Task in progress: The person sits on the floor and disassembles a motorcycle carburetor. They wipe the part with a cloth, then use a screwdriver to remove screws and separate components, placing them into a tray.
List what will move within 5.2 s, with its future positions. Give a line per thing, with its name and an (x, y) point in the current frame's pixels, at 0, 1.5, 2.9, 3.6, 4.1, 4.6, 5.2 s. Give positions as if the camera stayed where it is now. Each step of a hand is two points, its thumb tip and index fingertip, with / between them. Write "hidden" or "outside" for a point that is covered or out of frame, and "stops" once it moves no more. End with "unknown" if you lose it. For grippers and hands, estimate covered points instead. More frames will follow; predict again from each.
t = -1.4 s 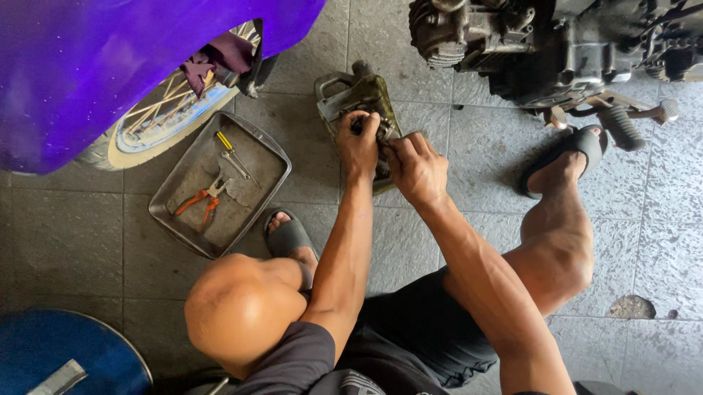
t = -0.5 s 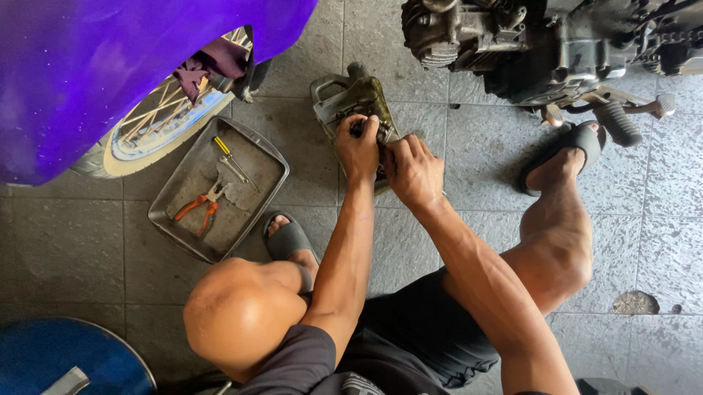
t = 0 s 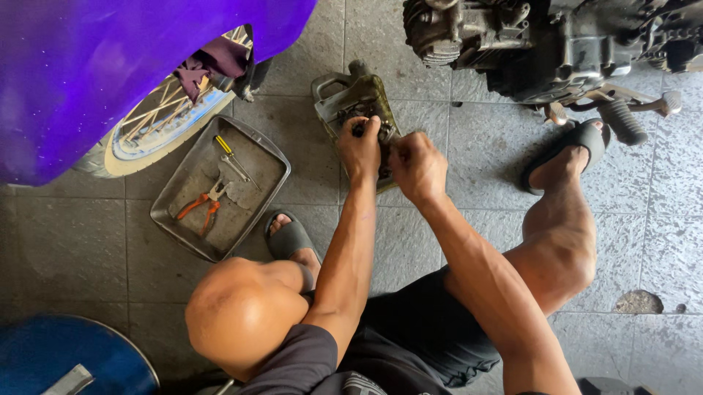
metal carburetor body: (371, 128) (373, 130) (355, 135) (369, 142) (371, 140) (365, 139) (370, 143)
red and black handled screwdriver: hidden (450, 132) (470, 162) (416, 160) (400, 163) (421, 158) (408, 164)
left hand: (375, 118)/(367, 122) (363, 118)/(357, 116) (332, 115)/(345, 111) (357, 122)/(365, 119) (359, 120)/(366, 117) (352, 121)/(363, 119) (360, 123)/(375, 123)
right hand: (395, 151)/(403, 147) (428, 160)/(426, 163) (450, 167)/(454, 168) (407, 176)/(426, 156) (401, 176)/(418, 153) (410, 168)/(422, 151) (390, 160)/(395, 158)

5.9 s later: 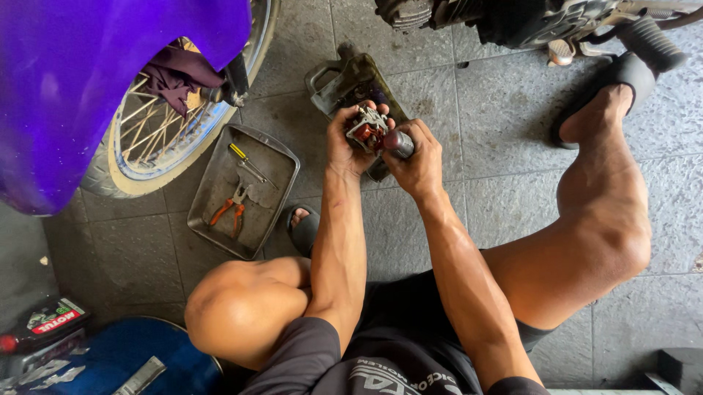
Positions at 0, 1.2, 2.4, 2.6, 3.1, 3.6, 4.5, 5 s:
metal carburetor body: (367, 127) (354, 116) (393, 90) (397, 79) (368, 78) (364, 87) (357, 102) (363, 119)
red and black handled screwdriver: (397, 144) (440, 164) (350, 172) (333, 174) (245, 222) stops
yellow handled screwdriver: (243, 157) (243, 157) (243, 157) (243, 157) (288, 184) (325, 188) (431, 199) (427, 222)
left hand: (353, 106)/(371, 105) (329, 99)/(343, 95) (365, 87)/(370, 81) (371, 82)/(377, 78) (334, 69)/(344, 61) (342, 70)/(353, 64) (333, 91)/(342, 82) (337, 102)/(352, 95)
right hand: (388, 150)/(396, 134) (426, 156)/(434, 166) (396, 153)/(395, 156) (330, 172)/(330, 177) (275, 189)/(290, 185) (278, 174)/(288, 170) (432, 198)/(425, 192) (430, 223)/(415, 212)

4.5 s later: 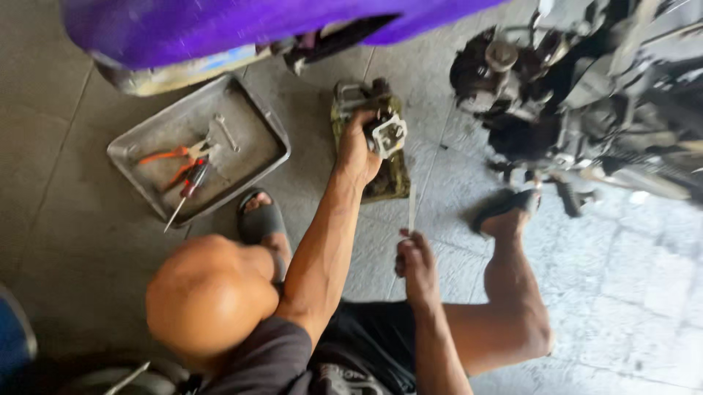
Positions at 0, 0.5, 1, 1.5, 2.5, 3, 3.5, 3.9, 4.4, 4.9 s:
metal carburetor body: (386, 133) (390, 149) (396, 152) (400, 153) (384, 149) (372, 149) stops
yellow handled screwdriver: (410, 239) (411, 257) (413, 255) (423, 262) (439, 234) (448, 214) (463, 220) (454, 224) (439, 227) (433, 234)
left hand: (371, 112)/(383, 111) (377, 124)/(393, 127) (387, 129)/(400, 128) (397, 136)/(405, 129) (371, 128)/(379, 125) (356, 129)/(363, 126) (355, 127)/(363, 126) (358, 128)/(366, 127) (358, 126)/(370, 126) (357, 122)/(369, 122)
right hand: (412, 238)/(403, 231) (415, 258)/(400, 245) (412, 256)/(404, 241) (431, 253)/(415, 236) (445, 227)/(428, 219) (459, 214)/(447, 205) (464, 222)/(464, 206) (452, 230)/(455, 216) (442, 229)/(436, 220) (435, 234)/(422, 228)

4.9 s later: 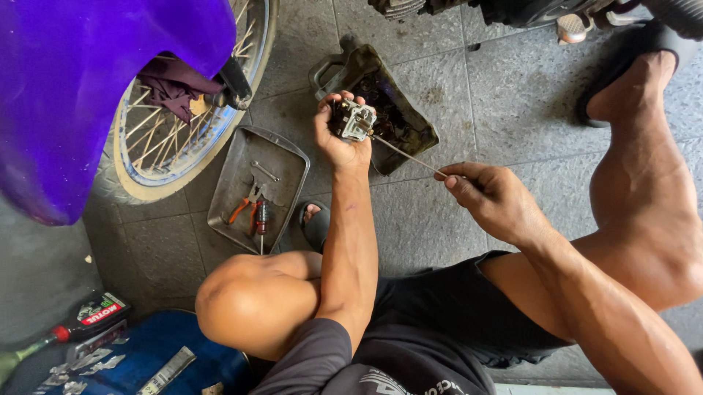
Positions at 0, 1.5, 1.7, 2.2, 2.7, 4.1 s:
yellow handled screwdriver: (455, 179) (449, 184) (456, 176) (470, 161) (479, 139) (469, 137)
left hand: (325, 107)/(335, 99) (328, 110)/(335, 101) (340, 109)/(348, 102) (325, 110)/(329, 102) (329, 114)/(333, 104) (323, 114)/(325, 105)
right hand: (448, 182)/(441, 177) (445, 189)/(436, 186) (454, 185)/(454, 171) (455, 165)/(461, 143) (489, 133)/(493, 121) (480, 138)/(478, 123)

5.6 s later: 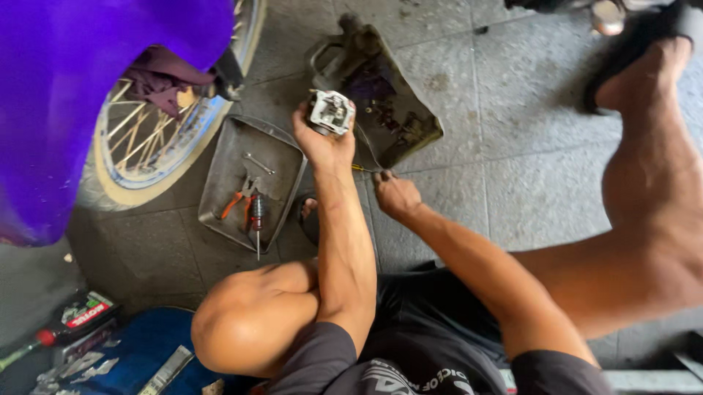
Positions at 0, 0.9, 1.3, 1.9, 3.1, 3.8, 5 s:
metal carburetor body: (331, 112) (354, 115) (387, 114) (385, 120) (363, 117) (379, 116) (370, 114)
yellow handled screwdriver: (368, 170) (408, 165) (413, 117) (490, 142) (433, 229) (431, 219) (476, 175)
left hand: (300, 106)/(315, 95) (321, 101)/(336, 92) (346, 104)/(377, 89) (355, 92)/(379, 91) (318, 118)/(338, 94) (344, 113)/(350, 91) (332, 111)/(341, 96)
right hand: (381, 189)/(375, 177) (396, 169)/(409, 182) (372, 143)/(413, 101) (473, 139)/(475, 127) (430, 229)/(425, 218) (430, 228)/(422, 197) (465, 181)/(473, 169)

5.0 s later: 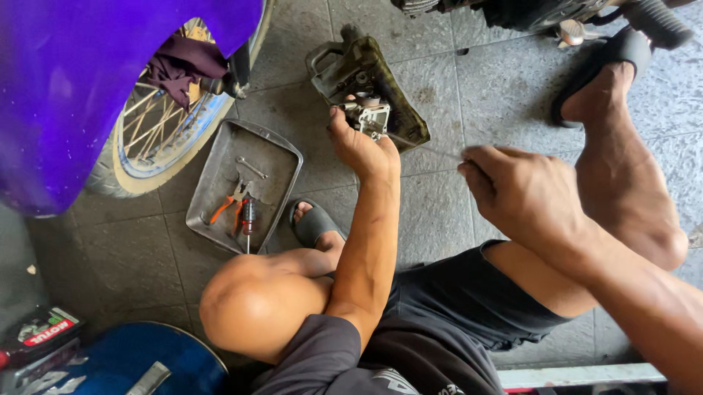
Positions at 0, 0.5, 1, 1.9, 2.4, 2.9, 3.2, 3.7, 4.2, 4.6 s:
metal carburetor body: (368, 116) (368, 118) (371, 119) (367, 115) (337, 108) (333, 116) (334, 118) (341, 122) stops
yellow handled screwdriver: (470, 163) (463, 153) (476, 148) (472, 144) (459, 182) (434, 190) (431, 203) (415, 190) stops
left hand: (333, 111)/(341, 99) (332, 112)/(342, 102) (336, 114)/(341, 108) (350, 104)/(338, 104) (336, 93)/(318, 98) (302, 98)/(317, 97) (303, 101)/(316, 99) (308, 107)/(315, 105) stops
right hand: (463, 166)/(468, 156) (469, 161)/(474, 133) (482, 148)/(488, 128) (475, 144)/(473, 136) (461, 182)/(457, 177) (432, 192)/(434, 187) (430, 203)/(429, 194) (387, 147)/(388, 142) (393, 138)/(398, 140) (392, 133)/(391, 137)

